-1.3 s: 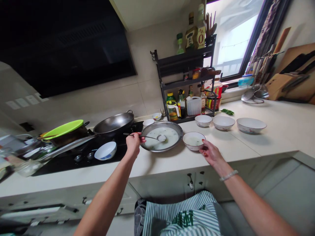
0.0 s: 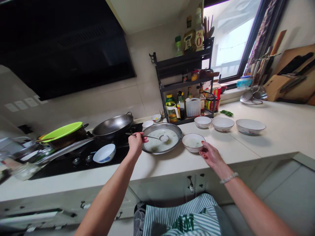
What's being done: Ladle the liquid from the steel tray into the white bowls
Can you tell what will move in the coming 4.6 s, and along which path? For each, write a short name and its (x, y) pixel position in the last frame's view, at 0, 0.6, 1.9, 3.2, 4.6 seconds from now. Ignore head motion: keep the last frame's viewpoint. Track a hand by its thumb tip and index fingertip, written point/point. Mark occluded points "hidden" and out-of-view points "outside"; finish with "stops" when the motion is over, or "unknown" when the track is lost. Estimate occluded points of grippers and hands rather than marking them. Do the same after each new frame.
steel ladle: (154, 138) (172, 131) (146, 138) (151, 137) (181, 138)
left hand: (140, 134)/(143, 134) (158, 125)/(162, 127) (141, 136)/(144, 137) (138, 134)/(141, 134) (178, 139)/(181, 139)

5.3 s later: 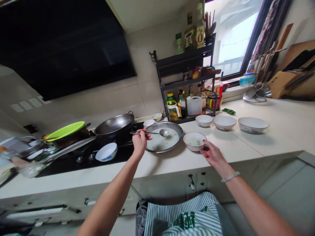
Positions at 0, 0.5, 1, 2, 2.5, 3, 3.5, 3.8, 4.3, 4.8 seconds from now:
steel ladle: (154, 133) (151, 139) (149, 137) (154, 137) (168, 132) (183, 138) (154, 136) (151, 140) stops
left hand: (143, 130)/(147, 131) (144, 135)/(147, 136) (137, 134)/(140, 134) (140, 134)/(143, 133) (154, 127)/(157, 127) (182, 142)/(186, 142) (146, 134)/(149, 134) (148, 138)/(150, 138) (137, 137)/(141, 137) (138, 135)/(141, 134)

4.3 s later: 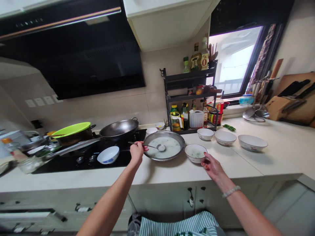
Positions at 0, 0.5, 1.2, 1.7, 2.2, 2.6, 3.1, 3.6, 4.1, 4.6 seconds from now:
steel ladle: (152, 147) (153, 145) (156, 143) (164, 140) (180, 143) (186, 149) (156, 142) stops
left hand: (141, 143)/(144, 142) (142, 140)/(145, 140) (144, 139)/(147, 139) (151, 136)/(154, 136) (173, 138)/(176, 140) (184, 156)/(187, 155) (150, 140)/(152, 141) (147, 140)/(150, 141) (143, 140)/(147, 140) (144, 140)/(147, 140)

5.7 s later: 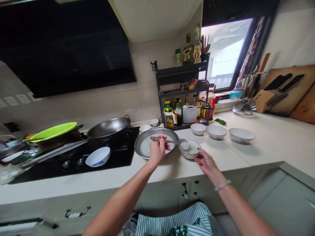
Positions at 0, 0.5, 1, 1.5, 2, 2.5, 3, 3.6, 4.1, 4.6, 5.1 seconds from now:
steel ladle: (174, 142) (175, 145) (147, 146) (145, 145) (148, 144) (150, 144) (153, 142) (174, 141) (175, 142) (149, 143) (148, 146)
left hand: (161, 135)/(165, 138) (168, 148)/(171, 147) (142, 144)/(144, 145) (134, 143)/(138, 143) (135, 142)/(138, 141) (137, 140)/(140, 140) (140, 138)/(143, 138) (165, 134)/(169, 137) (164, 139)/(168, 140) (143, 140)/(146, 141) (138, 141)/(141, 141)

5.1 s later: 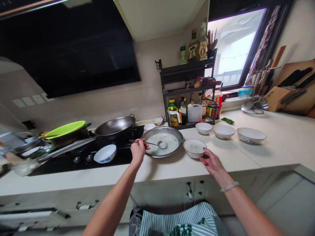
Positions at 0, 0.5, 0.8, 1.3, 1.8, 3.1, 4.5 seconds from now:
steel ladle: (153, 144) (152, 143) (152, 143) (152, 142) (152, 141) (156, 139) (169, 139)
left hand: (142, 140)/(145, 140) (139, 139)/(142, 139) (140, 139)/(142, 138) (140, 138)/(143, 138) (139, 138)/(141, 137) (143, 135)/(146, 135) (155, 136)/(157, 137)

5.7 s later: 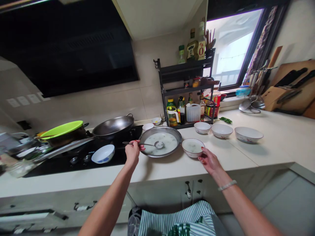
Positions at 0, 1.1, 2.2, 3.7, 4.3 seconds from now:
steel ladle: (149, 145) (149, 142) (156, 137) (153, 139) (151, 144)
left hand: (137, 141)/(139, 141) (137, 139)/(140, 139) (142, 133)/(145, 133) (141, 136)/(144, 137) (142, 140)/(144, 141)

